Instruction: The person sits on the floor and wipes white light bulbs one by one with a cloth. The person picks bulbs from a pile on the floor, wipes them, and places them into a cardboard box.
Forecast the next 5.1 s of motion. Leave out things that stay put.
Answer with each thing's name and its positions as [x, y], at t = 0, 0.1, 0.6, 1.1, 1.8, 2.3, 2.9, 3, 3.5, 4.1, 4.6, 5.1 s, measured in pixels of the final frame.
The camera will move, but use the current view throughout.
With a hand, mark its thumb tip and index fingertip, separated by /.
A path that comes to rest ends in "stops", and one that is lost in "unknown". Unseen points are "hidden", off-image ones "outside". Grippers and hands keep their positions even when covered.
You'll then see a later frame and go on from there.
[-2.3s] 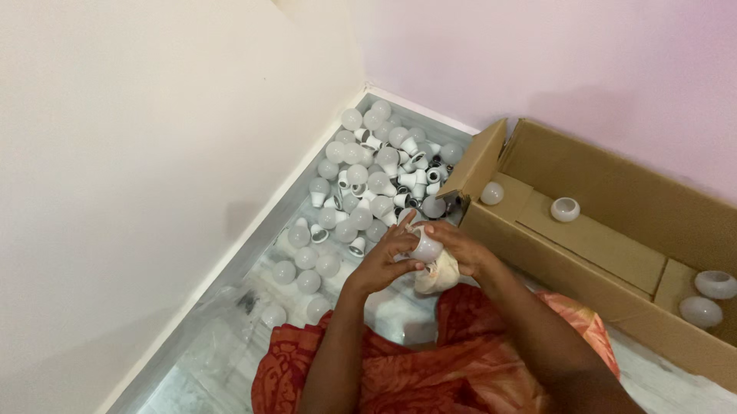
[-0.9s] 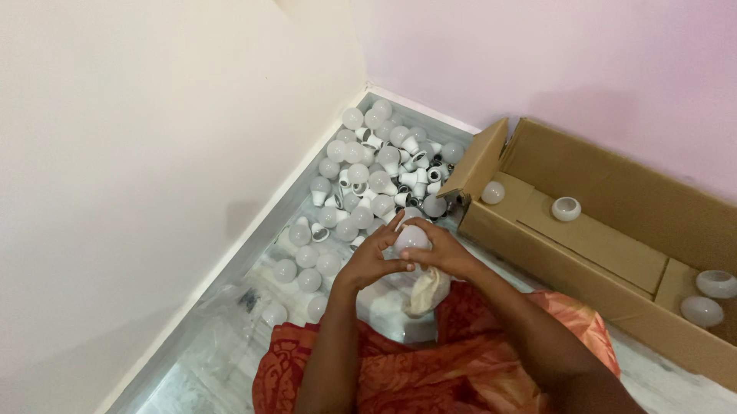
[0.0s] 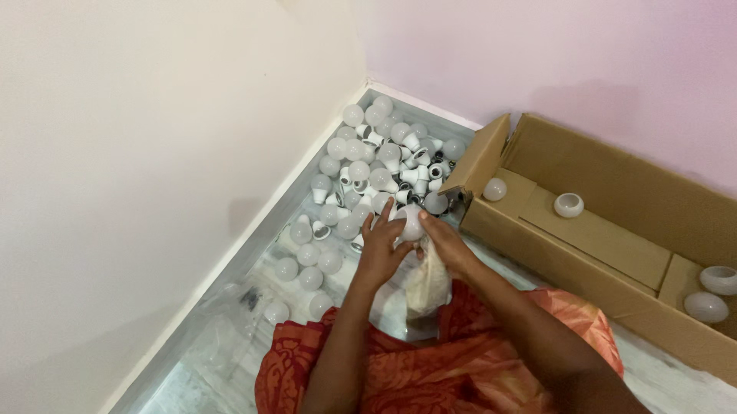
white bulb dome: [410, 222] [412, 222] [419, 229] [424, 240] [422, 247] [424, 253] [420, 250] [425, 245] [427, 239] [398, 243] [392, 244] [385, 247]
cream cloth: [427, 282] [423, 285] [427, 255] [433, 266] [435, 280] [439, 284] [434, 282] [439, 278] [427, 281] [418, 274] [414, 270] [411, 277]
left hand: [416, 246]/[412, 230] [420, 244]/[414, 241] [426, 250]/[427, 243] [421, 261]/[422, 243] [420, 270]/[423, 242] [420, 275]/[430, 257] [420, 271]/[425, 248] [426, 272]/[431, 261] [429, 263]/[427, 251] [385, 216]/[397, 226] [368, 213]/[382, 228] [366, 214]/[379, 231]
right hand: [424, 216]/[408, 224] [426, 212]/[417, 205] [429, 213]/[412, 209] [415, 225]/[402, 226] [407, 243]/[407, 236] [415, 235]/[402, 245] [409, 248]/[406, 239] [423, 220]/[412, 235] [428, 214]/[420, 210] [407, 234]/[401, 230] [411, 240]/[406, 234] [401, 261]/[393, 235]

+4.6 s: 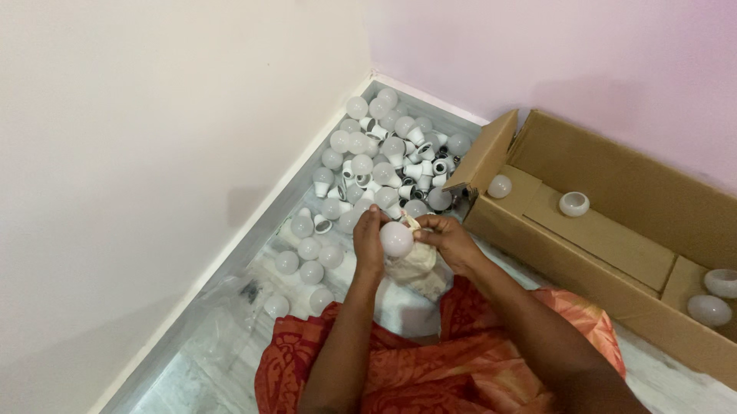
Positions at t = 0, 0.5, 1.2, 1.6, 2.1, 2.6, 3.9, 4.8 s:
white bulb dome: [396, 239] [389, 242] [404, 220] [405, 220] [402, 217] [408, 217] [412, 218] [415, 217]
cream cloth: [417, 266] [414, 273] [427, 262] [425, 258] [426, 257] [429, 249] [415, 275] [425, 260]
left hand: [373, 207]/[386, 222] [370, 208]/[383, 226] [399, 215]/[396, 204] [402, 215]/[399, 205] [397, 214]/[393, 205] [407, 221]/[400, 202] [406, 227]/[404, 202] [411, 228]/[408, 199]
right hand: [415, 236]/[410, 229] [404, 257]/[397, 230] [421, 221]/[420, 210] [428, 226]/[423, 212] [420, 225]/[416, 214] [430, 220]/[438, 214] [413, 241]/[407, 230] [425, 226]/[417, 220]

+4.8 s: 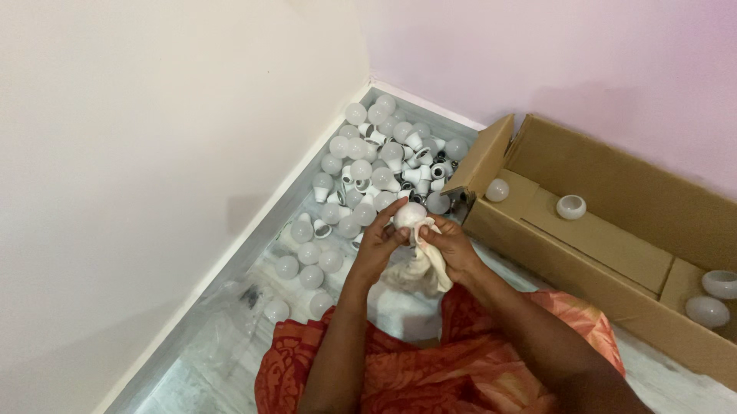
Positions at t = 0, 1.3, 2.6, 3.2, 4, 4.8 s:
white bulb dome: [411, 219] [412, 224] [540, 221] stops
cream cloth: [423, 262] [430, 259] [426, 277] [421, 291] [436, 299] [435, 268]
left hand: [407, 230]/[405, 201] [418, 252]/[418, 215] outside/[546, 374] outside [398, 221]/[400, 205] [395, 208]/[387, 177]
right hand: [422, 229]/[414, 223] [426, 239]/[417, 226] [427, 278]/[417, 261] [429, 281]/[410, 272] [430, 283]/[423, 273] [437, 251]/[431, 242]

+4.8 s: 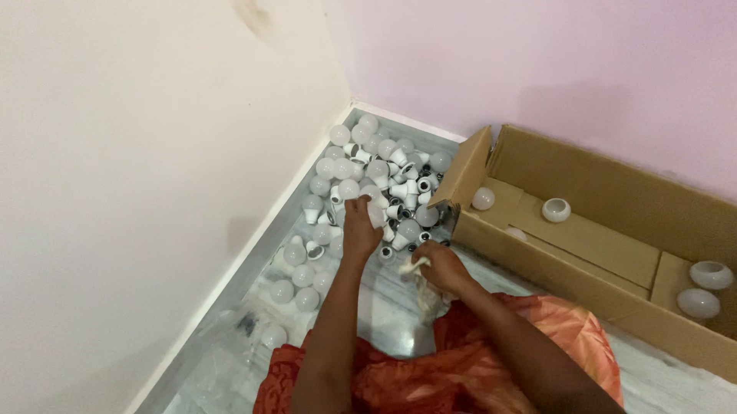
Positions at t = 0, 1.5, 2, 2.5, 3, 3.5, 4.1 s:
cream cloth: [424, 287] [414, 289] [401, 274] [413, 320] [408, 313] [409, 330] [416, 302]
white bulb dome: [373, 215] [398, 273] [394, 290] [392, 289] [392, 285] [394, 281] [399, 269]
left hand: [379, 231]/[369, 201] [384, 259]/[394, 265] [382, 259]/[395, 274] [382, 258]/[394, 277] [379, 256]/[394, 276] [379, 255]/[390, 267] [403, 271]/[403, 252]
right hand: [423, 270]/[417, 262] [399, 293]/[393, 248] [400, 303]/[377, 271] [398, 308]/[376, 278] [397, 306]/[379, 267] [392, 302]/[386, 258] [408, 288]/[408, 238]

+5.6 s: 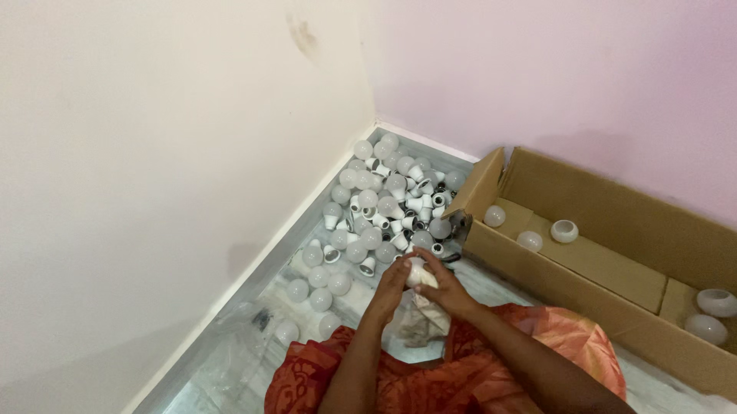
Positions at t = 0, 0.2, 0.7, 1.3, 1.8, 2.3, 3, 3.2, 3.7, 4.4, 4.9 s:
right hand: [416, 290]/[416, 248] [415, 286]/[417, 245] [415, 294]/[411, 255] [419, 289]/[418, 247] [428, 271]/[428, 241] [425, 267]/[424, 243] [427, 267]/[429, 242] [411, 290]/[409, 252] [421, 272]/[425, 239] [417, 285]/[416, 248] [424, 269]/[425, 241]

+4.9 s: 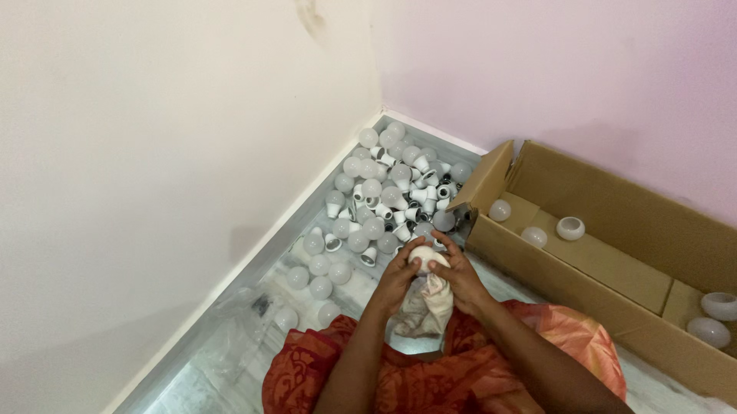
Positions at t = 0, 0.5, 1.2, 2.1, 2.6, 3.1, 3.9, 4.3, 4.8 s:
cream cloth: [428, 301] [436, 296] [434, 302] [448, 284] [428, 270] [420, 255] [443, 303] [432, 292] [445, 305]
white bulb dome: [423, 260] [425, 262] [426, 266] [414, 268] [418, 264] [411, 263] [432, 283] [425, 275] [424, 279]
left hand: [416, 256]/[423, 243] [421, 263]/[423, 240] [417, 253]/[421, 251] [424, 271]/[420, 250] [417, 259]/[416, 254] [412, 257]/[411, 250] [439, 299]/[441, 285] stops
right hand: [429, 263]/[431, 234] [434, 259]/[435, 234] [426, 265]/[424, 241] [441, 269]/[432, 238] [425, 270]/[418, 247] [418, 272]/[413, 249] [432, 259]/[424, 261] [424, 265]/[422, 262] [421, 276]/[425, 270]

